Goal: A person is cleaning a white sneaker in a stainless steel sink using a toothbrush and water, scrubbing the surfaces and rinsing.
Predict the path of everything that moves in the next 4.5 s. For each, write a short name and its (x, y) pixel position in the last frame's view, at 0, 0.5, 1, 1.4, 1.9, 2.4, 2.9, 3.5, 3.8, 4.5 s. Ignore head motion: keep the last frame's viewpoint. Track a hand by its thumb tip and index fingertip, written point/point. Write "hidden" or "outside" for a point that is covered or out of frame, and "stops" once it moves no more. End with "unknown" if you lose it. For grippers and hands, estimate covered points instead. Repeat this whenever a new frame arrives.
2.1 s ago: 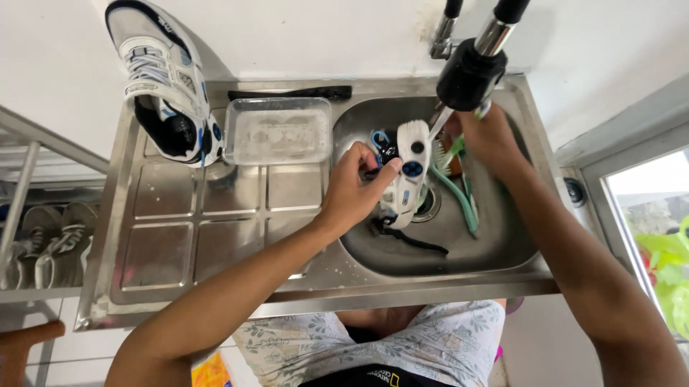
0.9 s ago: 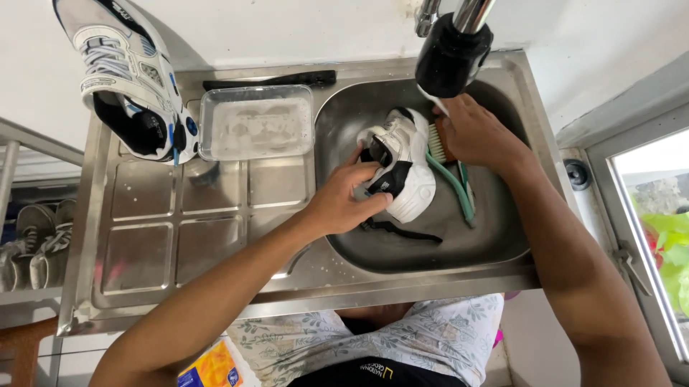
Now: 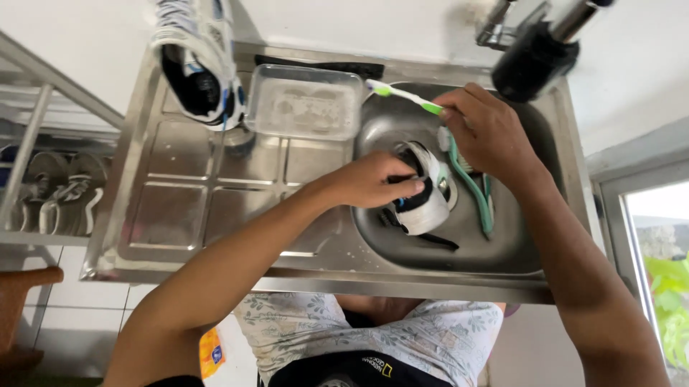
white sneaker with black and blue trim: (418, 193) (417, 198) (423, 187) (431, 188) (429, 184) (432, 169) (435, 177) (431, 177) (427, 177) (424, 169)
white and green toothbrush: (415, 100) (345, 104) (477, 160) (482, 168) (484, 167) (491, 157) (493, 163) (482, 172) (486, 167) (483, 164)
left hand: (419, 184)/(407, 199) (420, 182)/(388, 192) (426, 158)/(392, 179) (432, 154)/(400, 184) (427, 149)/(405, 180) (440, 162)/(419, 169) (441, 169)/(412, 179) (434, 166)/(424, 151) (429, 161)/(421, 151) (427, 151)/(417, 162)
right hand: (443, 109)/(437, 109) (382, 97)/(367, 98) (503, 133)/(517, 146) (499, 136)/(512, 152) (507, 136)/(512, 157) (521, 127)/(526, 147) (521, 130)/(533, 151) (499, 140)/(515, 157) (505, 134)/(518, 152) (515, 134)/(524, 153)

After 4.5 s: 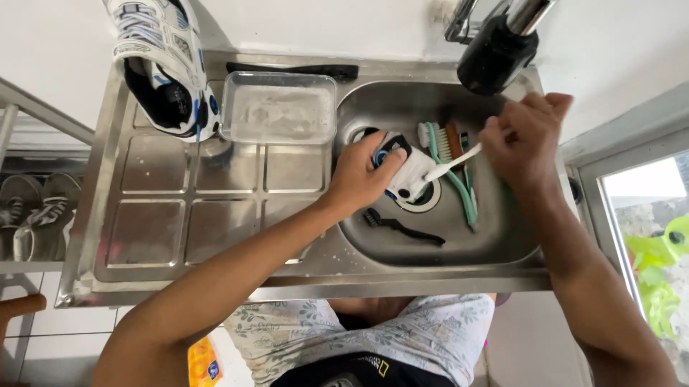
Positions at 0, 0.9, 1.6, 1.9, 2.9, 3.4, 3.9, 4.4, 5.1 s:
white sneaker with black and blue trim: (403, 168) (402, 170) (405, 174) (406, 177) (397, 165) (398, 159) (398, 160) (397, 161) (396, 155)
white and green toothbrush: (462, 159) (437, 180) (459, 166) (438, 183) (443, 169) (440, 166) (454, 141) (440, 166) (438, 169)
left hand: (404, 150)/(396, 161) (399, 149)/(398, 145) (410, 158)/(404, 158) (409, 158)/(405, 158) (386, 133)/(394, 137) (387, 133)/(396, 139) (387, 134)/(394, 141) (381, 131)/(384, 126) (384, 127)/(385, 124)
right hand: (490, 128)/(499, 146) (478, 131)/(486, 148) (489, 131)/(500, 148) (478, 139)/(485, 154) (488, 122)/(489, 144) (483, 129)/(484, 146) (484, 123)/(486, 143) (479, 130)/(482, 149) (481, 127)/(484, 147)

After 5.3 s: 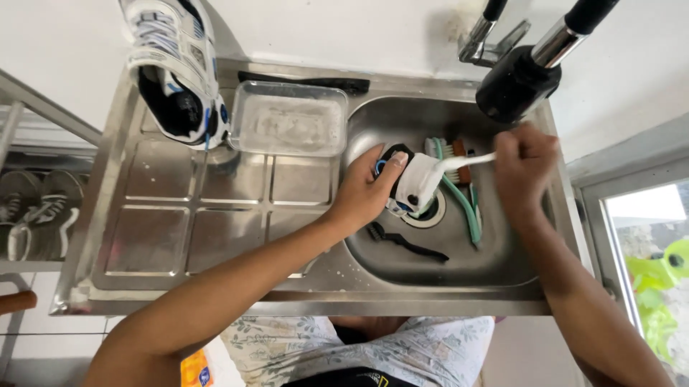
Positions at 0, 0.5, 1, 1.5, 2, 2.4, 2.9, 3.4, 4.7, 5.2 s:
white sneaker with black and blue trim: (410, 181) (412, 178) (421, 200) (422, 204) (422, 207) (419, 204) (421, 204) (425, 202) (429, 211) (429, 207)
white and green toothbrush: (477, 160) (479, 166) (485, 191) (490, 184) (479, 193) (453, 213) (455, 212) (466, 207) (480, 186) (483, 183)
left hand: (392, 155)/(396, 152) (402, 149)/(404, 167) (423, 182)/(417, 161) (425, 180)/(410, 168) (432, 187)/(405, 199) (429, 186)/(411, 198) (430, 186)/(404, 196) (432, 188)/(412, 198) (436, 189)/(414, 209) (432, 186)/(404, 205)
right hand: (510, 143)/(510, 162) (513, 143)/(521, 165) (510, 157)/(520, 181) (517, 153)/(531, 180) (509, 156)/(515, 184) (493, 168)/(500, 193) (489, 168)/(499, 194) (504, 165)/(512, 191) (509, 154)/(523, 175) (506, 152)/(517, 175)

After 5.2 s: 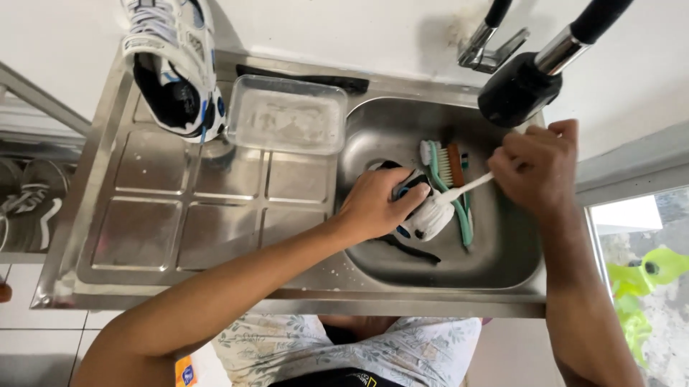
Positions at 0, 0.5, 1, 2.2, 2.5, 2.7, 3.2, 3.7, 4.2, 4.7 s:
white sneaker with black and blue trim: (421, 206) (417, 198) (416, 182) (407, 156) (399, 159) (399, 163) (394, 174) (402, 172) (400, 196) (394, 226)
white and green toothbrush: (474, 184) (479, 181) (510, 145) (441, 138) (459, 154) (431, 165) (434, 156) (452, 170) (488, 114) (419, 160)
left hand: (425, 186)/(396, 204) (420, 175)/(404, 192) (414, 161)/(412, 171) (392, 156)/(394, 153) (376, 153)/(379, 154) (379, 151)/(379, 160) (373, 139)/(372, 163) (409, 169)/(388, 178) (401, 178)/(402, 188) (403, 193)/(371, 212)
right hand: (496, 154)/(507, 176) (510, 150)/(518, 176) (525, 125)/(526, 145) (445, 152)/(440, 168) (451, 160)/(437, 167) (437, 160)/(422, 179) (435, 155)/(428, 167) (456, 141)/(456, 151) (491, 59)/(486, 72) (426, 167)/(409, 154)

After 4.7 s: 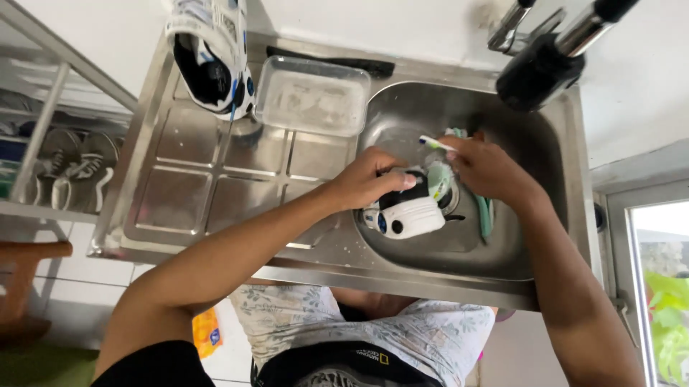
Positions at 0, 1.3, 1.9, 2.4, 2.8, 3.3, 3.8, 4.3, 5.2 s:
white sneaker with black and blue trim: (405, 207) (399, 184) (427, 158) (441, 149) (435, 146) (420, 146) (403, 155) (399, 161) (401, 135)
white and green toothbrush: (441, 146) (423, 148) (475, 191) (476, 194) (466, 185) (463, 177) (405, 102) (350, 92) (455, 155)
left hand: (416, 176)/(384, 193) (363, 124)/(372, 139) (411, 145)/(413, 134) (414, 154)/(396, 144) (429, 163)/(400, 148) (421, 154)/(387, 157) (404, 148)/(384, 161) (403, 141)/(393, 155) (422, 126)/(397, 136)
right hand: (448, 153)/(432, 140) (439, 136)/(420, 158) (450, 138)/(431, 131) (456, 102)/(431, 123) (459, 118)/(441, 137) (453, 129)/(441, 136) (426, 110)/(423, 96) (366, 89)/(366, 89) (469, 135)/(475, 137)

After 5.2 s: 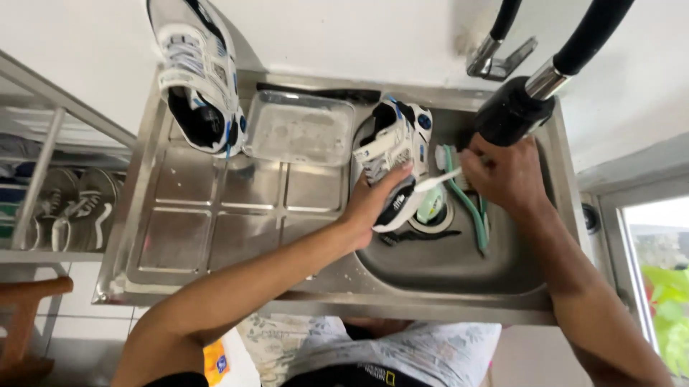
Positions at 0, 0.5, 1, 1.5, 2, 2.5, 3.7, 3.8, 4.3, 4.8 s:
white sneaker with black and blue trim: (394, 163) (398, 163) (401, 165) (404, 165) (404, 163) (415, 166) (416, 159) (411, 158) (407, 161) (407, 162)
white and green toothbrush: (447, 176) (446, 184) (453, 180) (464, 172) (465, 170) (466, 178) (499, 154) (499, 155) (439, 208) (451, 191)
left hand: (413, 157)/(390, 162) (416, 166)/(389, 164) (415, 172)/(392, 172) (413, 170)/(396, 172) (408, 169)/(392, 171) (424, 178)/(399, 171) (414, 185)/(406, 172) (409, 181)/(403, 175) (406, 175)/(397, 179) (412, 170)/(398, 176)
right hand: (459, 157)/(465, 159) (462, 159)/(471, 174) (451, 167)/(471, 178) (480, 153)/(490, 172) (465, 164)/(476, 180) (489, 149)/(501, 162) (524, 136)/(515, 155) (522, 137)/(512, 152) (478, 164)/(484, 182) (486, 161)/(494, 177)

